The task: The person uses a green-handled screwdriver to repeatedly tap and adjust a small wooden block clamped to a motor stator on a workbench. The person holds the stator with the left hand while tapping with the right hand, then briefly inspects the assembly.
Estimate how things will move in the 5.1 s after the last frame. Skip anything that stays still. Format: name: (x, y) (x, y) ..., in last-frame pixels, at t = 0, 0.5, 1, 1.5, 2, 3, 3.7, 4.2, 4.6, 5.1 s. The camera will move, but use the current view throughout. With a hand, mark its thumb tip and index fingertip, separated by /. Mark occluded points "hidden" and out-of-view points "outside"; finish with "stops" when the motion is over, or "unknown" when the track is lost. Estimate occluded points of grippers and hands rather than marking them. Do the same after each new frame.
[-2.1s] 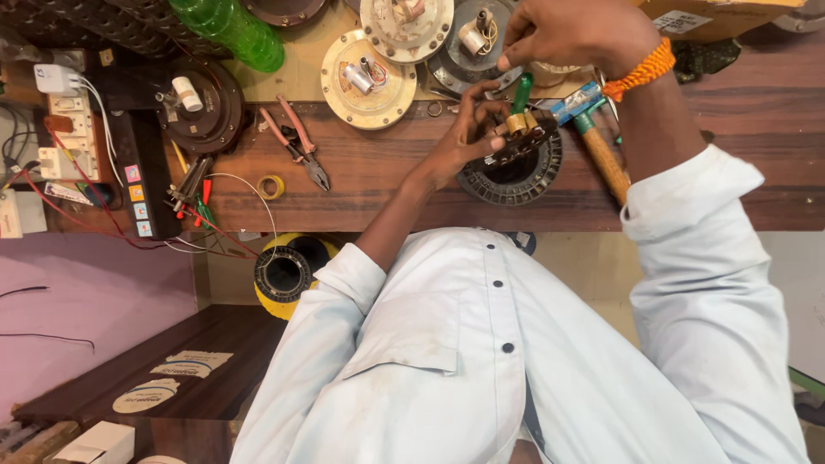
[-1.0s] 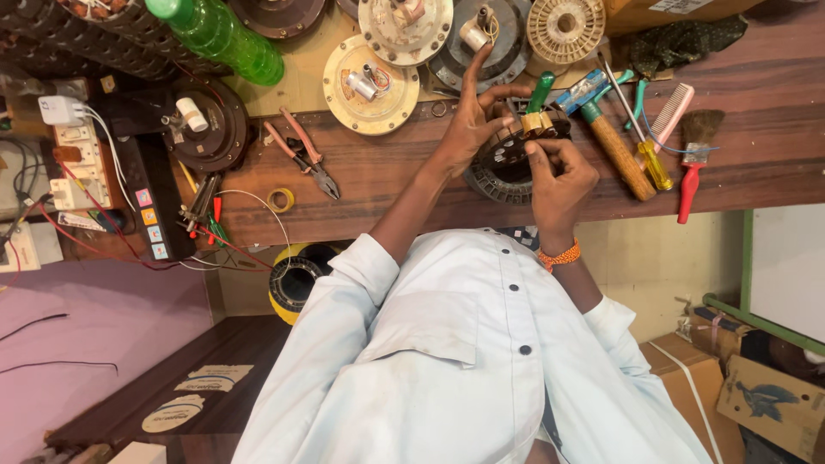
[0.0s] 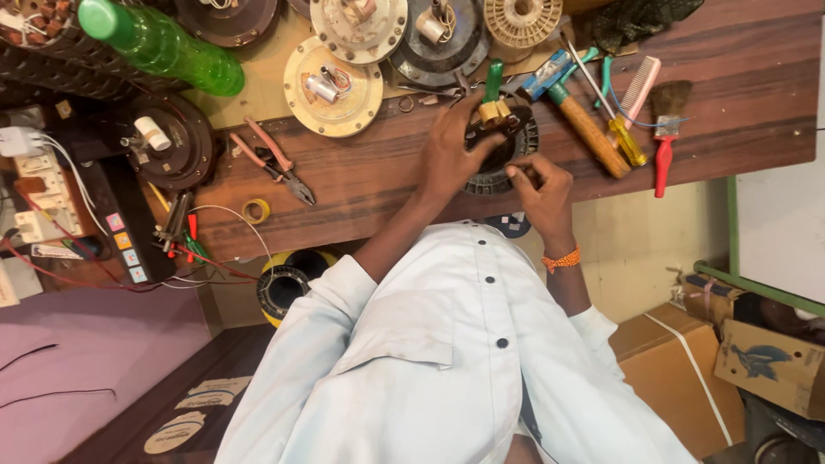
green-handled screwdriver: (492, 84) (489, 80) (511, 85) (512, 88) (501, 99) (497, 83) (497, 82) (502, 101) (501, 90) (507, 79)
left hand: (501, 140)/(481, 88) (489, 130)/(476, 106) (494, 137)/(481, 113) (497, 153)/(492, 103) (490, 153)/(479, 102) (478, 129)/(476, 106) (478, 128)/(475, 105) (496, 147)/(484, 109) (489, 137)/(473, 123) (475, 127)/(448, 68)
right hand: (513, 167)/(517, 168) (509, 93)/(518, 84) (476, 73)/(481, 67) (557, 81)/(562, 81) (519, 183)/(522, 183) (522, 157)/(511, 158) (538, 135)/(527, 133) (504, 210)/(499, 206) (550, 95)/(548, 99) (466, 76)/(466, 67)

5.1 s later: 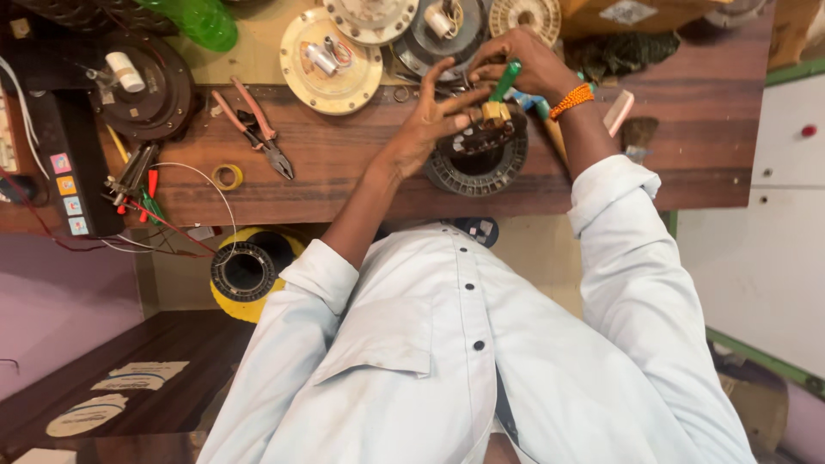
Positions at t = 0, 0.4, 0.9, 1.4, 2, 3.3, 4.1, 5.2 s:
round motor stator with shaft: (482, 128) (491, 130) (492, 129) (491, 127) (489, 126) (499, 130) stops
green-handled screwdriver: (504, 84) (515, 84) (509, 86) (504, 79) (506, 90) (518, 96) (525, 94) (531, 91)
left hand: (469, 123)/(449, 65) (480, 124)/(469, 68) (471, 123)/(474, 81) (461, 116)/(474, 96) (490, 135)/(480, 106) (489, 136)/(470, 67) (499, 142)/(490, 120) (497, 138)/(482, 74)
right hand: (466, 75)/(467, 67) (522, 51)/(532, 39) (517, 160)/(524, 159) (530, 148)/(526, 154) (527, 172)/(528, 176) (526, 74)/(534, 59) (557, 136)/(558, 134) (536, 143)/(537, 143)

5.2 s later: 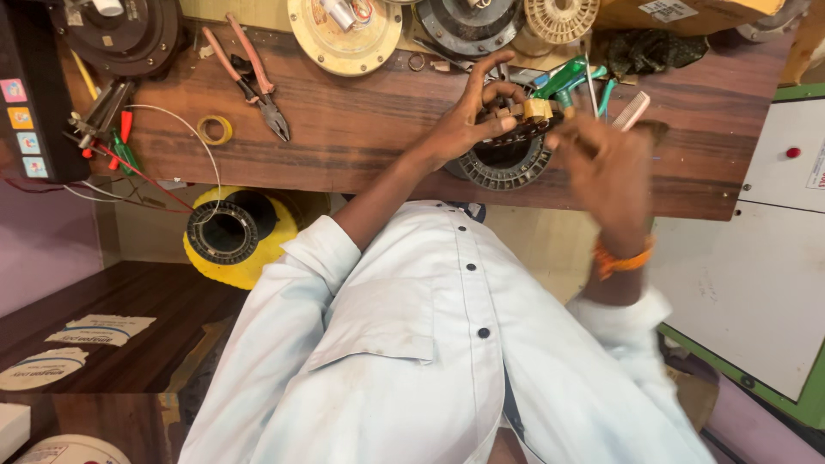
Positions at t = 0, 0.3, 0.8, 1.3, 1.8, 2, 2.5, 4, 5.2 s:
green-handled screwdriver: (557, 81) (550, 106) (545, 84) (538, 79) (548, 84) (558, 86) (547, 86) (559, 88) (565, 86)
left hand: (515, 126)/(507, 54) (516, 151)/(518, 73) (514, 131)/(508, 62) (509, 134)/(487, 41) (519, 128)/(507, 50) (518, 128)/(518, 61) (506, 133)/(515, 97) (526, 142)/(509, 51) (528, 126)/(515, 45)
right hand: (556, 138)/(556, 137) (495, 191)/(497, 191) (550, 100)/(556, 99) (512, 70)/(513, 64) (566, 81)/(571, 77) (559, 153)/(562, 150) (562, 166)/(556, 166) (533, 62)/(539, 58) (617, 68)/(618, 68)

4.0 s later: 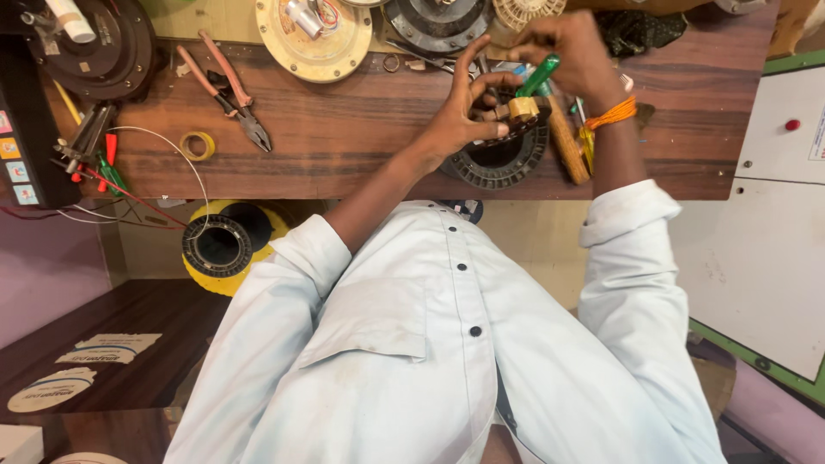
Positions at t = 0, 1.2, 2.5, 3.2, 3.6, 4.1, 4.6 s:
round motor stator with shaft: (511, 120) (514, 116) (505, 113) (499, 111) (492, 112) (491, 137) (499, 161)
green-handled screwdriver: (536, 77) (542, 75) (540, 77) (523, 65) (519, 70) (521, 128) (524, 195)
left hand: (507, 135)/(483, 44) (508, 119)/(488, 37) (513, 130)/(499, 71) (495, 107)/(497, 78) (498, 115)/(497, 80) (492, 148)/(488, 73) (498, 183)/(500, 122)
right hand: (509, 53)/(516, 49) (586, 52)/(588, 52) (528, 195)/(520, 205) (502, 136)/(503, 124) (498, 144)/(487, 141) (530, 162)/(538, 148) (509, 208)/(537, 190)

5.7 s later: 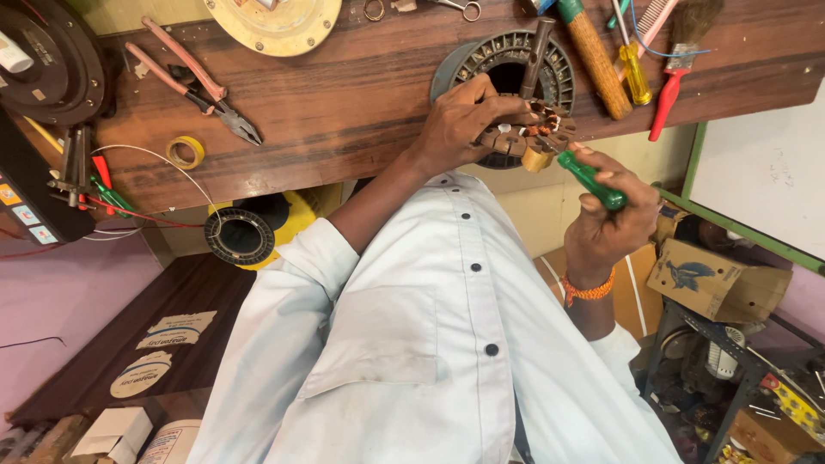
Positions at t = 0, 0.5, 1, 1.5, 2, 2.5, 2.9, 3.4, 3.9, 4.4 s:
green-handled screwdriver: (583, 174) (607, 142) (602, 175) (611, 171) (607, 157) (578, 120) (654, 160) (583, 84) (545, 11) (545, 11)
left hand: (522, 150)/(525, 102) (521, 136)/(531, 109) (518, 139)/(525, 116) (510, 147)/(518, 120) (513, 137)/(519, 109) (519, 132)/(529, 103) (521, 133)/(528, 82) (514, 155)/(513, 104) (509, 169)/(510, 114) (492, 170)/(508, 118)
right hand: (580, 192)/(606, 176) (591, 132)/(633, 117) (583, 178)/(620, 168) (564, 164)/(595, 150) (561, 151)/(585, 135) (558, 131)/(573, 110) (618, 149)/(642, 140) (565, 104)/(572, 94) (582, 93)/(589, 77) (546, 137)/(547, 119)

